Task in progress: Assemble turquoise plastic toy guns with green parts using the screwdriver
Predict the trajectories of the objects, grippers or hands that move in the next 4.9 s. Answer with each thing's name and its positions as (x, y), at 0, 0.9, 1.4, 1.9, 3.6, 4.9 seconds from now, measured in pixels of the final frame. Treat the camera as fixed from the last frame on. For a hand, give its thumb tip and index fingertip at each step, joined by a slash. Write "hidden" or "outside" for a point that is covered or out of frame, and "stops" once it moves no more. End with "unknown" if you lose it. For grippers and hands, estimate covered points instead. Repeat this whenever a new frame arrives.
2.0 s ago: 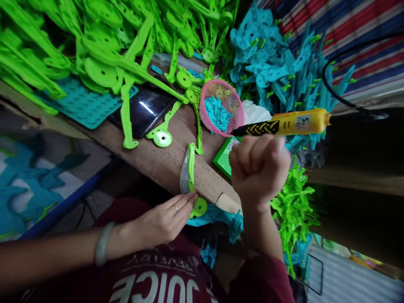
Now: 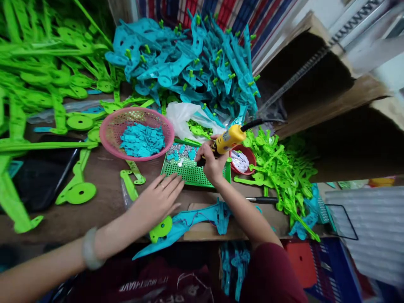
yellow electric screwdriver: (224, 142) (226, 147) (162, 248) hidden (136, 207) (150, 143)
green arm with clear blade: (134, 194) (129, 198) (109, 196) (116, 196) (117, 203) (122, 210)
left hand: (180, 197)/(183, 181) (148, 230)/(164, 221) (147, 223)/(163, 220) (145, 226)/(163, 222) (153, 259)/(166, 235) (154, 258)/(166, 231)
right hand: (204, 144)/(212, 137) (199, 149)/(208, 143) (135, 261)/(147, 219) unknown

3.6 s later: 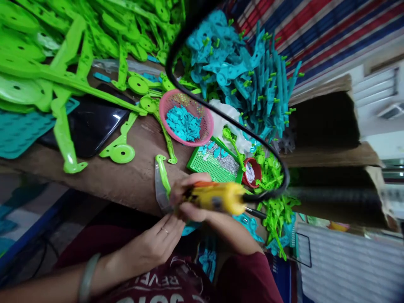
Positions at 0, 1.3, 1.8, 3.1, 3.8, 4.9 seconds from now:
yellow electric screwdriver: (210, 196) (200, 137) (209, 130) (258, 174) (243, 157) (243, 157)
turquoise toy body with wiring: (243, 222) (243, 222) (243, 222) (243, 222) (218, 209) (227, 229)
green arm with clear blade: (164, 181) (168, 189) (167, 188) (175, 180) (164, 175) (165, 180)
left hand: (173, 237)/(185, 220) (174, 237)/(187, 217) (169, 231)/(183, 215) (165, 202)/(181, 188) (160, 201)/(167, 191) (202, 225)/(216, 208)
right hand: (183, 204)/(186, 180) (171, 136)/(174, 135) (182, 134)/(184, 130) (256, 191)/(264, 183) (170, 193)/(169, 192) unknown

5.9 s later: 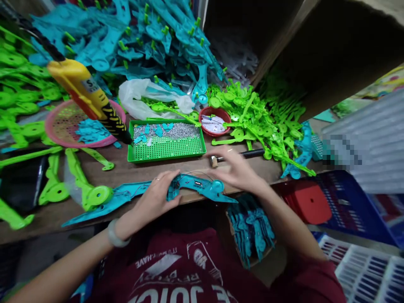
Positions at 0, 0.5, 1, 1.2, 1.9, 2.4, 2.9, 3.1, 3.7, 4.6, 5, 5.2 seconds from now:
green plastic arm with disc end: hidden hidden hidden hidden (205, 118) (208, 101) (194, 204) (173, 214) (152, 235) (161, 198) (163, 198) (164, 199)
left hand: (178, 193)/(181, 171) (181, 194)/(186, 182) (184, 198)/(190, 188) (183, 198)/(190, 189) (195, 129)/(201, 126) (210, 99)/(207, 100) (199, 211)/(206, 207) (181, 213)/(186, 211) (149, 259)/(161, 250) (158, 215)/(170, 194) (159, 211)/(174, 199) (160, 208)/(173, 210)
right hand: (200, 177)/(195, 158) (241, 173)/(238, 176) (304, 174)/(293, 172) (290, 161)/(283, 153) (301, 155)/(300, 147) (270, 152)/(259, 151) (198, 201)/(210, 189) (183, 220)/(187, 211) (159, 238)/(162, 238) (161, 211)/(164, 213) stops

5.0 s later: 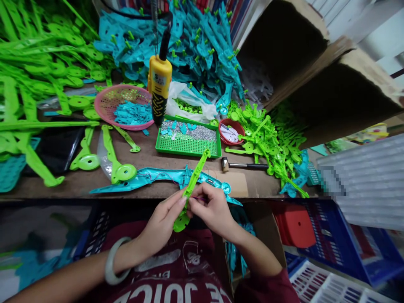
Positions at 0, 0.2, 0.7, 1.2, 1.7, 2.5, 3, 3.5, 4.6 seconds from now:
green plastic arm with disc end: (190, 188) (190, 189) (182, 163) (195, 163) (117, 100) hidden hidden hidden hidden
green plastic arm with disc end: hidden hidden hidden hidden hidden (258, 146) (261, 122) (228, 145) (181, 217)
left hand: (186, 198)/(196, 192) (187, 196)/(194, 201) (179, 179)/(180, 184) (187, 177)/(195, 170) (116, 127)/(128, 122) (257, 149)/(256, 147) (261, 123)/(256, 116) (224, 145)/(216, 124) (176, 229)/(182, 235)
right hand: (190, 199)/(193, 203) (188, 199)/(192, 202) (209, 178)/(202, 178) (196, 186)/(193, 177) (205, 198)/(203, 204) (237, 207)/(234, 210) (275, 195)/(269, 195) (226, 188)/(221, 189) (187, 216)/(186, 221)

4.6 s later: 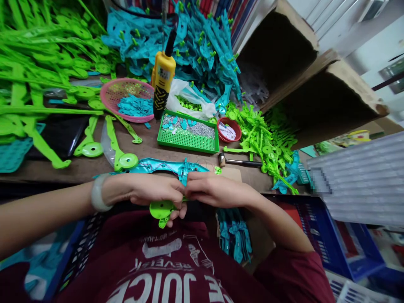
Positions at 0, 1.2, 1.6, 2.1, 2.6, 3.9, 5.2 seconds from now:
green plastic arm with disc end: (183, 199) (190, 201) (190, 201) (184, 205) (195, 177) (197, 185) (200, 179)
left hand: (179, 209)/(184, 214) (198, 214)/(187, 222) (198, 212)/(188, 220) (202, 198)/(191, 215) (200, 181)/(192, 200) (199, 188)/(194, 204) (204, 181)/(200, 199)
right hand: (189, 197)/(188, 202) (194, 195)/(194, 198) (195, 196)/(195, 199) (197, 188)/(195, 189) (209, 180)/(201, 171) (203, 180)/(197, 177) (210, 178)/(205, 177)

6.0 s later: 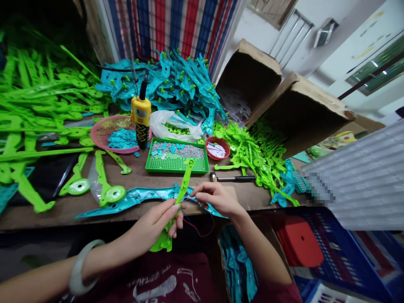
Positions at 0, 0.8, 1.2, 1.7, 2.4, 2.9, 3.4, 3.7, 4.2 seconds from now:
green plastic arm with disc end: (179, 201) (179, 192) (179, 195) (176, 194) (176, 192) (178, 191) (179, 192) stops
left hand: (182, 205)/(183, 217) (183, 196)/(180, 212) (183, 196)/(181, 211) (183, 194)/(179, 210) (182, 193)/(178, 209) (183, 193)/(180, 208) (183, 195)/(181, 209) (184, 196)/(182, 206) (185, 195)/(183, 210)
right hand: (193, 195)/(191, 197) (189, 182)/(191, 183) (187, 183)/(189, 185) (182, 184)/(181, 182) (185, 182)/(181, 184) (185, 183)/(186, 185) (187, 184)/(183, 186) (188, 186)/(181, 184) (189, 183)/(185, 184)

